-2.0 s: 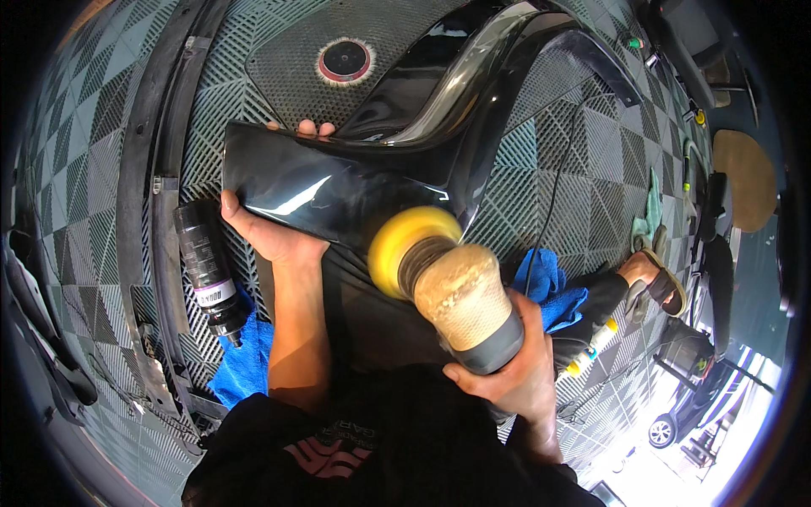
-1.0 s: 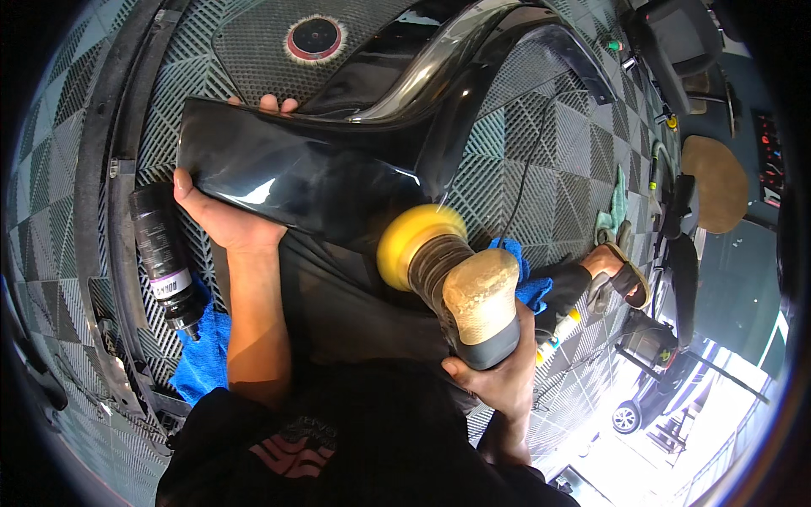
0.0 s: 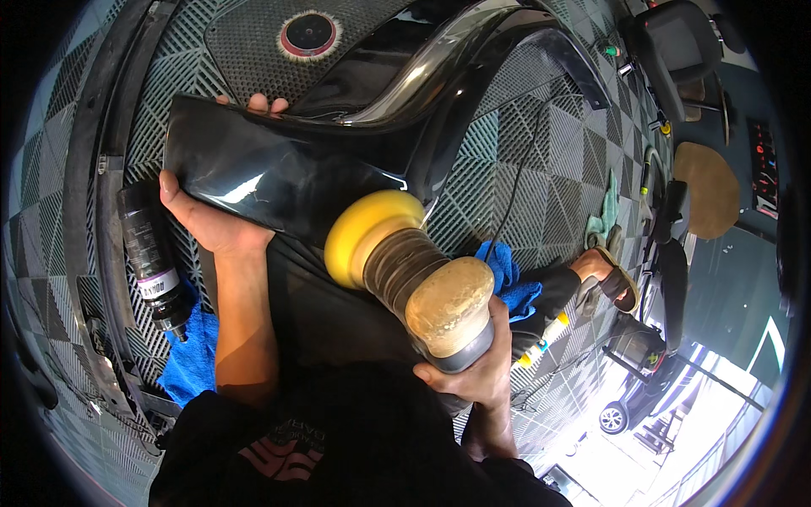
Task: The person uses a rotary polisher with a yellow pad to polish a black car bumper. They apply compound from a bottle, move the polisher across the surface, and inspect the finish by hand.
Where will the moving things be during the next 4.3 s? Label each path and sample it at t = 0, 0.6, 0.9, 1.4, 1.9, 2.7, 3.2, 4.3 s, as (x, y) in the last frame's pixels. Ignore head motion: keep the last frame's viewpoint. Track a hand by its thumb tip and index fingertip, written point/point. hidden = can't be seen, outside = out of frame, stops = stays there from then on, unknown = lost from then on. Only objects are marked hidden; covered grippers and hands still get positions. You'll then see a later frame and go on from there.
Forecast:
rotary polisher with yellow pad: (441, 304) (400, 313) (347, 301) (449, 256) (454, 191) (447, 198) (374, 180) (521, 203)
glossy black car bumper piece: (380, 142) (365, 145) (377, 142) (348, 138) (309, 151) (302, 158) (406, 66) (352, 150)
left hand: (158, 171)/(230, 97) (158, 182)/(230, 99) (158, 183)/(231, 98) (158, 184)/(232, 97) (162, 179)/(234, 98) (169, 178)/(234, 100) (166, 183)/(206, 103) (159, 174)/(233, 96)
right hand: (412, 369)/(470, 286) (390, 381)/(449, 281) (347, 378)/(413, 262) (419, 360)/(504, 231) (432, 290)/(506, 163) (433, 292)/(492, 159) (370, 281)/(419, 127) (501, 262)/(549, 174)

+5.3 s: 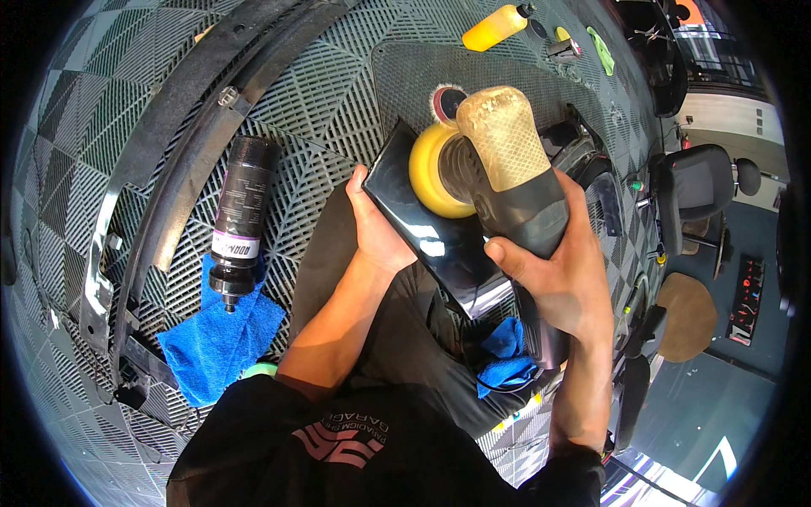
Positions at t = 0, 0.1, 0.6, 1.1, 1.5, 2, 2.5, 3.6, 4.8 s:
rotary polisher with yellow pad: (517, 196) (512, 188) (499, 160) (470, 176) (465, 193) (465, 212) (456, 200) (474, 231) (469, 297)
glossy black car bumper piece: (463, 243) (463, 244) (461, 242) (435, 252) (431, 254) (536, 162) (541, 162) (550, 173) (511, 174)
left hand: (354, 162)/(429, 141) (353, 161)/(429, 139) (352, 160)/(428, 134) (351, 165)/(422, 138) (347, 164)/(415, 138) (350, 165)/(418, 141) (345, 164)/(411, 137) (356, 161)/(427, 143) (375, 155)/(456, 160)
right hand: (493, 248)/(547, 172) (490, 238)/(544, 164) (471, 214)/(527, 140) (450, 240)/(504, 147) (446, 262)/(503, 165) (446, 280)/(504, 180) (441, 270)/(497, 176) (447, 296)/(514, 193) (416, 359)/(516, 259)

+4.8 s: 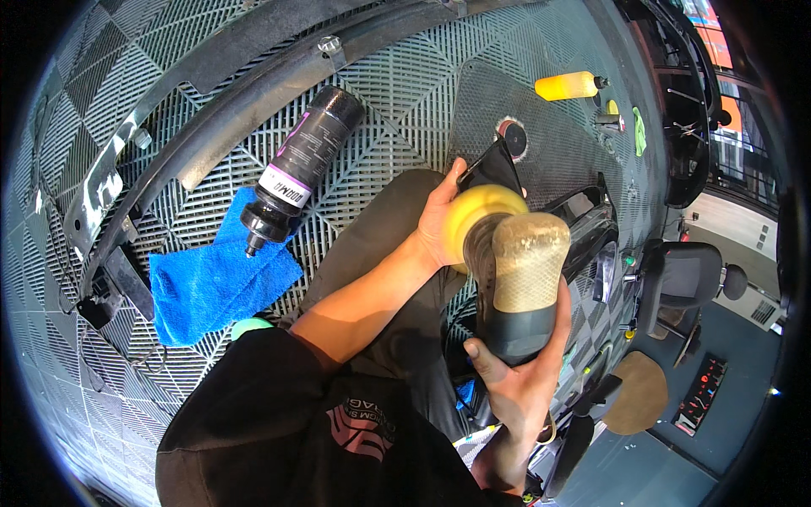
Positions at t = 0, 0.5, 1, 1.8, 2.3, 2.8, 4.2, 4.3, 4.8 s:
rotary polisher with yellow pad: (517, 302) (521, 298) (516, 285) (536, 281) (515, 325) (489, 329) (537, 279) (540, 273) (536, 302)
glossy black car bumper piece: (564, 215) (577, 220) (580, 221) (500, 165) (542, 232) (546, 252) (581, 238) (582, 240) (488, 216)
left hand: (457, 157)/(523, 188) (456, 160)/(523, 190) (461, 160)/(522, 188) (459, 159)/(521, 181) (447, 157)/(519, 178) (434, 151)/(511, 165) (442, 153)/(506, 167) (443, 153)/(510, 167) (439, 150)/(507, 161)
right hand: (462, 345)/(556, 282) (466, 343)/(562, 277) (462, 335)/(556, 263) (493, 325)/(579, 254) (469, 367)/(556, 316) (443, 370)/(535, 332) (498, 318)/(574, 265) (495, 314)/(572, 261) (503, 337)/(573, 285)

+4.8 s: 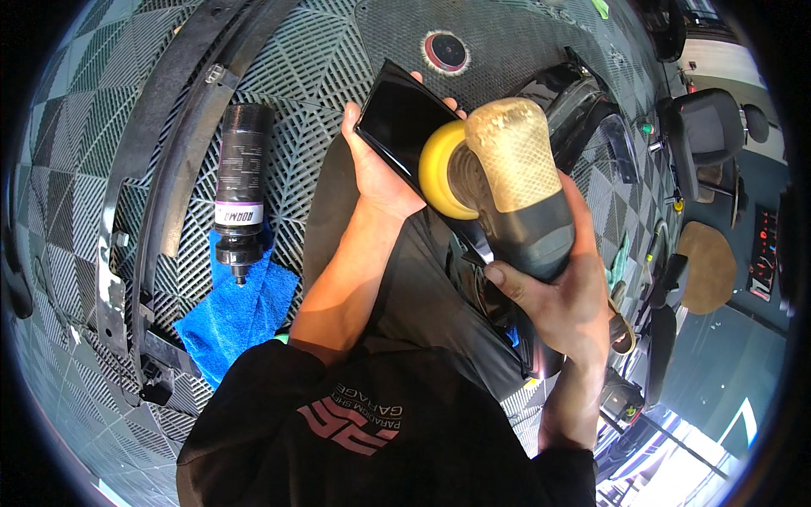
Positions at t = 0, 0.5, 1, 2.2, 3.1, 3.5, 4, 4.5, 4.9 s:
rotary polisher with yellow pad: (517, 213) (486, 174) (481, 107) (513, 100) (422, 28) outside (385, 16) (354, 31) outside
glossy black car bumper piece: (428, 139) (547, 113) (462, 208) (499, 194) (497, 166) (500, 161) (503, 176) (502, 177) (502, 170)
left hand: (341, 103)/(415, 74) (341, 105)/(425, 78) (343, 103)/(427, 70) (357, 97)/(441, 72) (390, 103)/(450, 90) (389, 101)/(449, 86) (392, 105)/(456, 94) (383, 111)/(456, 97) (390, 109)/(449, 90)
right hand: (492, 270)/(558, 174) (454, 251)/(519, 131) (453, 175)/(506, 73) (499, 150)/(509, 59) (364, 94)/(373, 27) (297, 20)/(384, 13) (302, 73)/(383, 37) (291, 107)/(371, 59) (342, 21)/(388, 21)

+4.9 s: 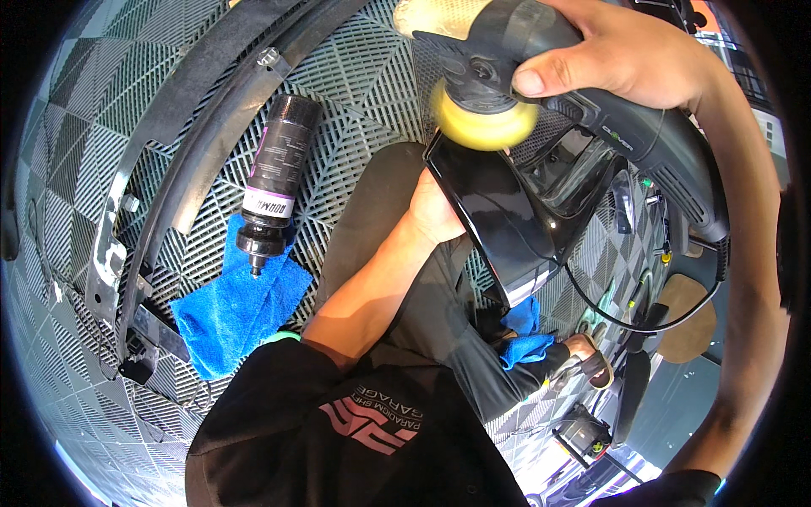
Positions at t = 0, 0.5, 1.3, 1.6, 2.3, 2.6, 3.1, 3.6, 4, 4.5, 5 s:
rotary polisher with yellow pad: (558, 79) (572, 139) (566, 168) (557, 221) (539, 263) (536, 294) (537, 328) (527, 337) (507, 309) (510, 294) (515, 295)
glossy black car bumper piece: (535, 213) (532, 219) (515, 230) (502, 252) (563, 201) (537, 198) (527, 213) stops
left hand: (449, 138)/(503, 133) (449, 131)/(504, 123) (446, 127)/(494, 116) (430, 129)/(482, 117) (418, 130)/(468, 115) (422, 132)/(477, 119) (421, 126)/(477, 118) (430, 124)/(483, 119) (440, 132)/(485, 127) (452, 139)/(499, 130) (453, 132)/(496, 123)
right hand: (521, 90)/(499, 74) (567, 184)/(564, 102) (548, 215)/(564, 123) (536, 285)/(573, 185) (517, 312)/(571, 223) (513, 345)/(566, 263) (518, 370)/(571, 310) (509, 373)/(562, 321) (485, 363)/(542, 296) (489, 357)/(542, 288) (496, 360)/(545, 290)

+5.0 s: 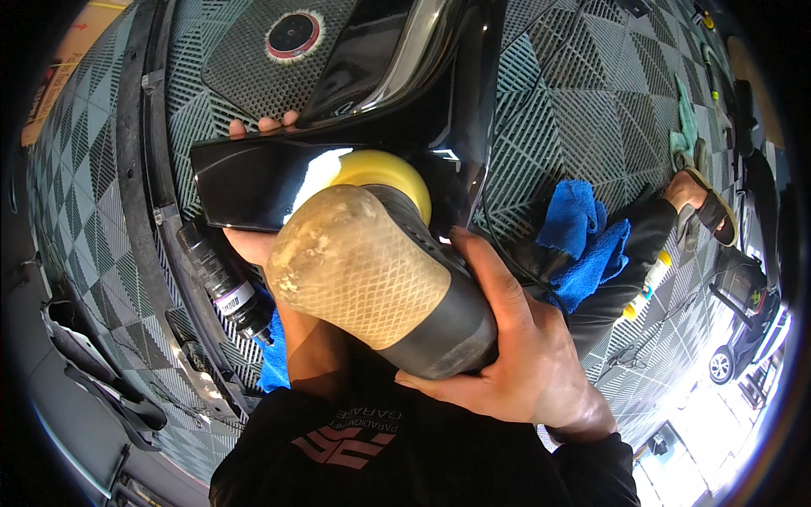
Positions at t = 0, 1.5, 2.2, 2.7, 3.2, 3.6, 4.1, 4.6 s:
rotary polisher with yellow pad: (395, 285) (660, 289) (673, 332) (649, 232) (597, 132) (605, 72) hidden hidden
glossy black car bumper piece: (405, 124) (397, 140) (507, 105) (526, 71) (524, 88) (504, 85) (602, 38) (499, 60)
left hand: (211, 183)/(233, 117) (237, 200)/(254, 128) (196, 202)/(202, 128) (168, 184)/(199, 95) (177, 195)/(223, 87) (179, 206)/(201, 105) (201, 181)/(269, 18) (209, 155)/(357, 62)
right hand: (418, 382)/(465, 232) (716, 310)/(665, 216) (697, 343)/(689, 284) (688, 242)/(658, 188) (597, 111)/(597, 111) (576, 98)/(580, 103) (591, 117)/(594, 109) (688, 178)/(408, 106)

